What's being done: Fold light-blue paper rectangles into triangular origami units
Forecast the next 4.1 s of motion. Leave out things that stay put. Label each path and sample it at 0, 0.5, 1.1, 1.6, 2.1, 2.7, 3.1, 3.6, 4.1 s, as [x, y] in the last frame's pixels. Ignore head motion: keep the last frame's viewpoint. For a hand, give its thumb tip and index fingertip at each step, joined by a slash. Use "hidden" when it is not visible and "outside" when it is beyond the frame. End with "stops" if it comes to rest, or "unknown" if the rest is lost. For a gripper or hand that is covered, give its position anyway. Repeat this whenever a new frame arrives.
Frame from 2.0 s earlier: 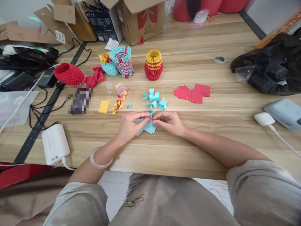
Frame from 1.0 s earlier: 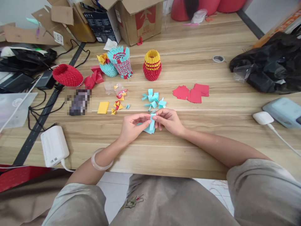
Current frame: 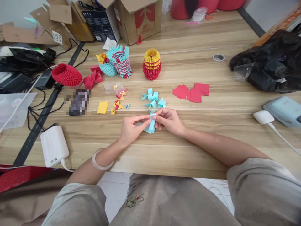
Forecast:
light-blue paper rectangle: [152, 121] [152, 122] [152, 117] [153, 114] [151, 117] [150, 118] [150, 121] [151, 117] [152, 117]
left hand: [152, 122]/[151, 116] [151, 122]/[151, 117] [151, 120]/[151, 117] [151, 120]/[150, 117] [153, 122]/[148, 111] [146, 119]/[145, 115] [146, 120]/[146, 120] [151, 124]/[148, 117] [150, 121]/[147, 117]
right hand: [152, 117]/[156, 119] [154, 114]/[156, 122] [153, 116]/[155, 120] [152, 117]/[153, 121] [150, 123]/[153, 128] [154, 119]/[154, 120] [152, 124]/[150, 122] [154, 118]/[154, 115] [154, 118]/[155, 116]

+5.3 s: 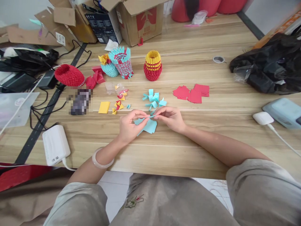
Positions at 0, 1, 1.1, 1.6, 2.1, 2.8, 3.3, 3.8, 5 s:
light-blue paper rectangle: [152, 117] [152, 118] [152, 118] [152, 118] [157, 110] [157, 113] [157, 113] hidden hidden
light-blue paper rectangle: hidden hidden hidden hidden hidden [147, 117] [145, 118] [150, 113] [153, 113]
left hand: [150, 118]/[145, 115] [148, 120]/[146, 117] [149, 120]/[147, 117] [149, 119]/[147, 118] [144, 130]/[146, 120] [144, 120]/[145, 122] [147, 123]/[145, 125] [145, 117]/[149, 116] [149, 119]/[150, 119]
right hand: [154, 118]/[156, 116] [154, 120]/[153, 117] [154, 120]/[154, 118] [154, 120]/[155, 119] [159, 104]/[159, 103] [159, 104]/[159, 108] [159, 104]/[159, 107] [152, 121]/[149, 121] [152, 118]/[149, 120]

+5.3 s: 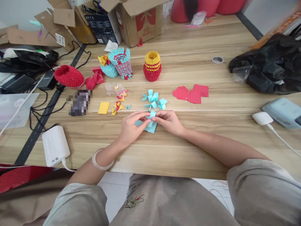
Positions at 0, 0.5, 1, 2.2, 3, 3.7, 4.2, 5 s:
light-blue paper rectangle: [152, 116] [151, 118] [152, 120] [152, 120] [153, 116] [154, 115] [151, 118] [151, 122]
left hand: [150, 120]/[150, 115] [151, 121]/[151, 114] [150, 121]/[150, 114] [150, 121]/[153, 115] [150, 120]/[152, 119] [151, 121]/[150, 117] [147, 119]/[148, 118] [150, 121]/[150, 121]

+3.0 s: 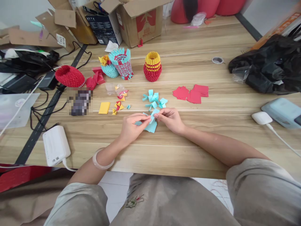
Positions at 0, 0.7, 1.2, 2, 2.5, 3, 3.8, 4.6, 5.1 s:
light-blue paper rectangle: [154, 116] [154, 115] [152, 118] [151, 122] [151, 118] stops
right hand: [154, 115]/[156, 119] [150, 121]/[153, 125] [155, 117]/[155, 119] [152, 124]/[150, 121] [154, 119]/[154, 118] stops

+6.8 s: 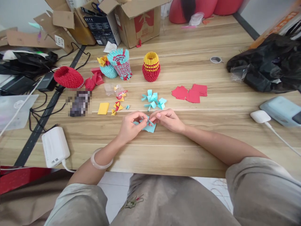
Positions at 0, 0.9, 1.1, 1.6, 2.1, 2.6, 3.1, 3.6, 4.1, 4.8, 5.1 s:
light-blue paper rectangle: [150, 121] [151, 118] [151, 118] [151, 119] [159, 109] [159, 112] hidden hidden hidden hidden hidden
light-blue paper rectangle: hidden hidden hidden hidden hidden [143, 119] [146, 117] [149, 122] [148, 121] [149, 119] [145, 111]
left hand: [148, 120]/[147, 122] [151, 121]/[149, 119] [150, 120]/[150, 119] [151, 122]/[150, 121] [150, 127]/[147, 117] [144, 127]/[143, 119] [142, 116]/[142, 117] [150, 132]/[140, 132] [147, 127]/[140, 126] [150, 124]/[141, 126] [144, 115]/[137, 121]
right hand: [156, 118]/[151, 122] [154, 119]/[154, 118] [154, 119]/[154, 118] [154, 119]/[155, 119] [157, 109]/[161, 111] [167, 99]/[169, 107] [158, 110]/[161, 119] [156, 113]/[159, 122] [153, 117]/[156, 122] [154, 114]/[151, 113] [153, 117]/[151, 116]

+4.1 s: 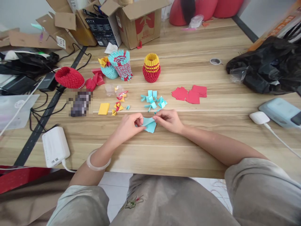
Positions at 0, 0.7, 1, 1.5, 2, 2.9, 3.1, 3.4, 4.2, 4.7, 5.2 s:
light-blue paper rectangle: [148, 121] [149, 119] [145, 111] [152, 115] [153, 116] [151, 117] [152, 116] [152, 117] stops
left hand: [147, 127]/[140, 126] [150, 124]/[140, 126] [144, 115]/[137, 121] [148, 120]/[149, 121] [150, 121]/[151, 120] [149, 120]/[149, 118] [150, 120]/[151, 120] [149, 120]/[150, 118] stops
right hand: [153, 117]/[155, 122] [154, 114]/[151, 113] [153, 117]/[151, 116] [152, 120]/[147, 114] [151, 121]/[150, 116] [152, 120]/[150, 114] [152, 118]/[151, 115] [152, 119]/[150, 116] [152, 118]/[151, 121] stops

